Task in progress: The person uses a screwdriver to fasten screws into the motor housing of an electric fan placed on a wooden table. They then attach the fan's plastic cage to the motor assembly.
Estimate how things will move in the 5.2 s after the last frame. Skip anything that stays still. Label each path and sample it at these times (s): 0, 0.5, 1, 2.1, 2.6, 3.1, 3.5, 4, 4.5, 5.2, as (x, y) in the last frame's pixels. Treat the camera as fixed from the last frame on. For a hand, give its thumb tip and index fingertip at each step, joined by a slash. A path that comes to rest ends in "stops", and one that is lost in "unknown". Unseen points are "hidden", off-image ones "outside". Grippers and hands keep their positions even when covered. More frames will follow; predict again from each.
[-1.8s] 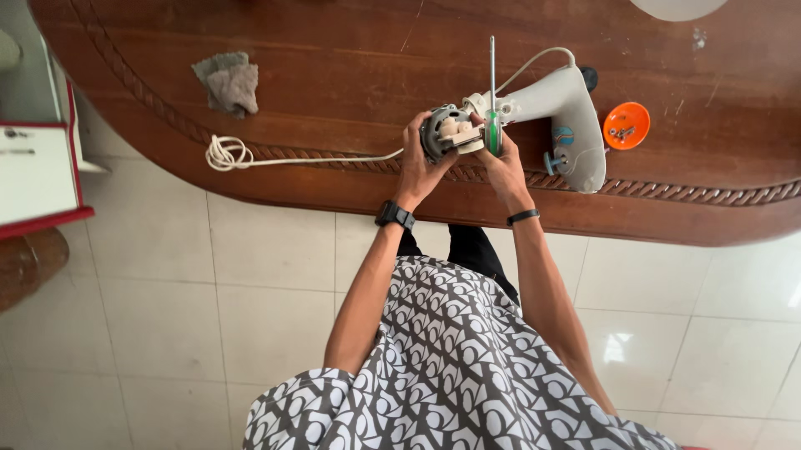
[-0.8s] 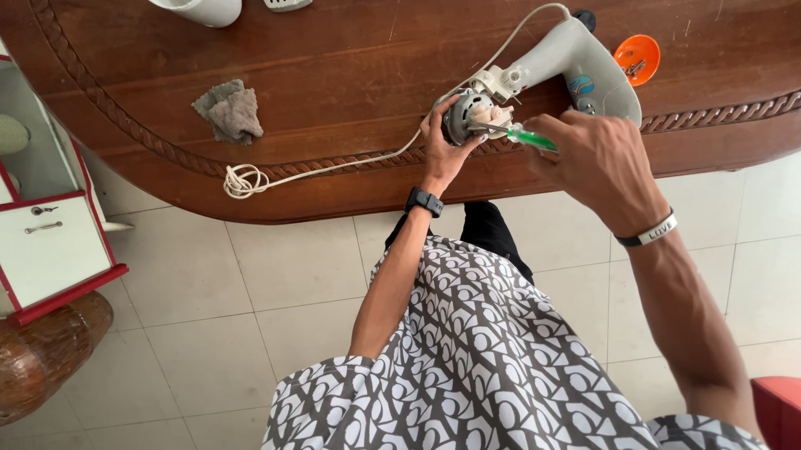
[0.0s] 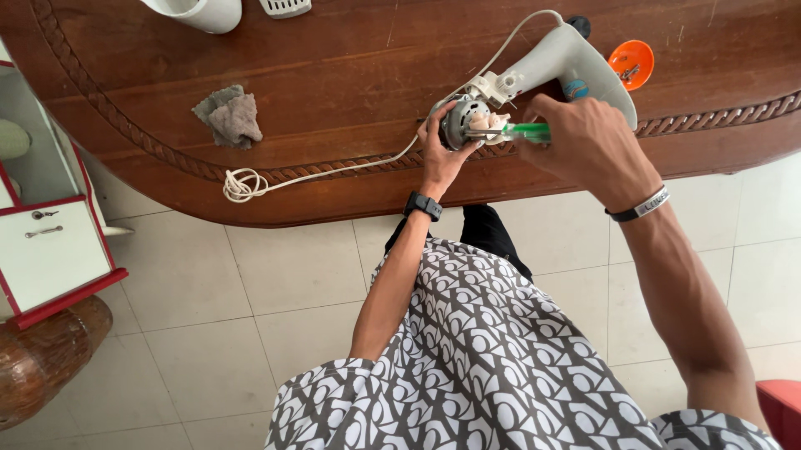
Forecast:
green-handled screwdriver: (511, 131) (512, 132) (515, 132) (513, 130) (515, 131) (567, 116) (714, 40) (665, 62) (665, 72) (651, 61)
white fan body with motor and cord: (527, 75) (524, 74) (526, 72) (523, 69) (526, 70) (528, 71) (522, 72) (507, 85) (506, 85) (486, 88)
left hand: (482, 145)/(454, 105) (481, 145)/(453, 105) (480, 143)/(453, 102) (480, 142)/(454, 100) (482, 140)/(460, 100) (488, 139)/(467, 98) (491, 129)/(463, 91) (481, 127)/(444, 96) (480, 122)/(440, 90) (441, 144)/(411, 106)
right hand: (524, 142)/(537, 120) (519, 132)/(550, 130) (518, 145)/(537, 115) (520, 138)/(545, 115) (513, 126)/(541, 119) (602, 95)/(614, 101) (705, 74)/(695, 66) (654, 89)/(663, 85) (656, 90)/(678, 90) (562, 124)/(572, 109)

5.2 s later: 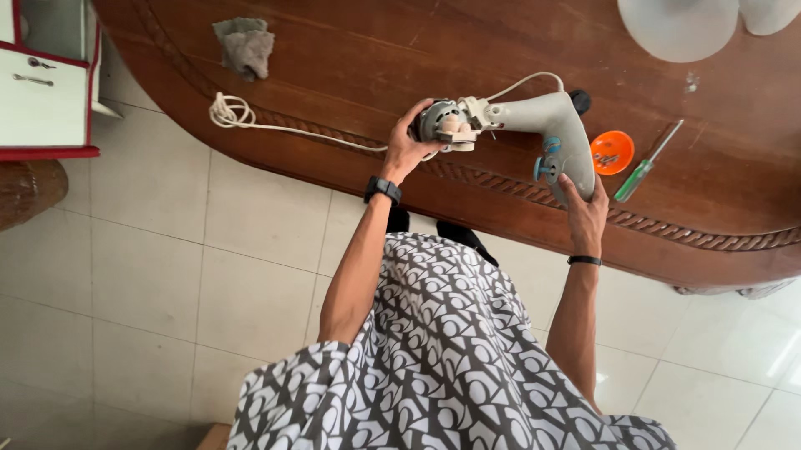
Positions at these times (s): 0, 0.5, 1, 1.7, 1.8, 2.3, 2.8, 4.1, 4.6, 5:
white fan body with motor and cord: (513, 116) (484, 95) (485, 102) (484, 100) (486, 99) (486, 102) (486, 102) (486, 102) (476, 116) (474, 115)
white slotted plastic motor cage: outside outside outside outside outside outside outside (354, 52) (346, 95) (354, 88)
left hand: (448, 148)/(435, 102) (411, 128)/(401, 82) (404, 138)/(373, 91) (402, 143)/(377, 120) (401, 145)/(379, 126) (323, 152)/(299, 155) (320, 81)/(319, 76) (316, 50)/(321, 47) (312, 96)/(320, 91) (314, 92)/(325, 81)
right hand: (563, 176)/(578, 166) (509, 170)/(533, 161) (506, 173)/(538, 164) (492, 158)/(540, 121) (491, 155)/(534, 116) (438, 142)/(457, 107) (364, 40)/(371, 5) (339, 82)/(367, 47) (372, 150)/(406, 105) (368, 153)/(404, 110)

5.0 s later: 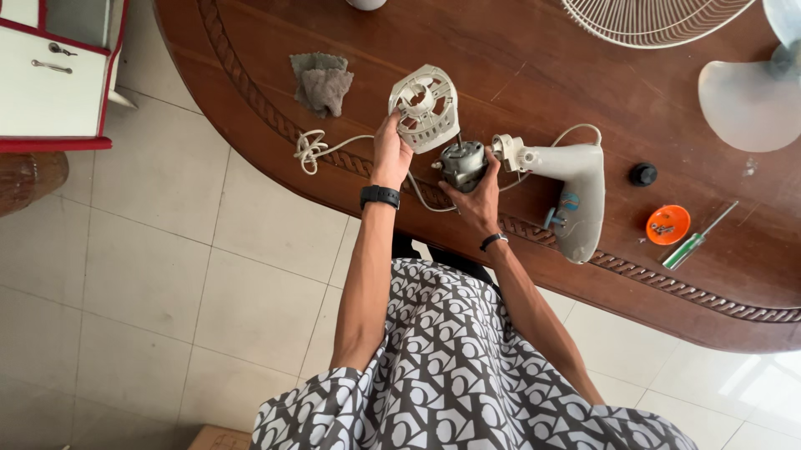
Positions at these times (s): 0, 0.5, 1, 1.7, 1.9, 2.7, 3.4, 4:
white fan body with motor and cord: (539, 160) (556, 162) (547, 167) (546, 166) (546, 169) (525, 168) (530, 170) (498, 161)
white slotted plastic motor cage: (424, 109) (486, 119) (493, 148) (490, 158) (490, 165) (441, 154) (446, 152) (416, 121)
left hand: (394, 110)/(405, 100) (453, 106)/(465, 99) (463, 126)/(467, 117) (464, 135)/(467, 128) (474, 144)/(470, 136) (417, 137)/(420, 128) (420, 139)/(422, 129) (386, 109)/(384, 101)
right hand: (441, 183)/(486, 149) (454, 170)/(507, 155) (446, 183)/(464, 163) (532, 201)/(569, 163) (531, 192)/(556, 154) (543, 181)/(545, 165) (529, 193)/(544, 160) (495, 188)/(511, 161)

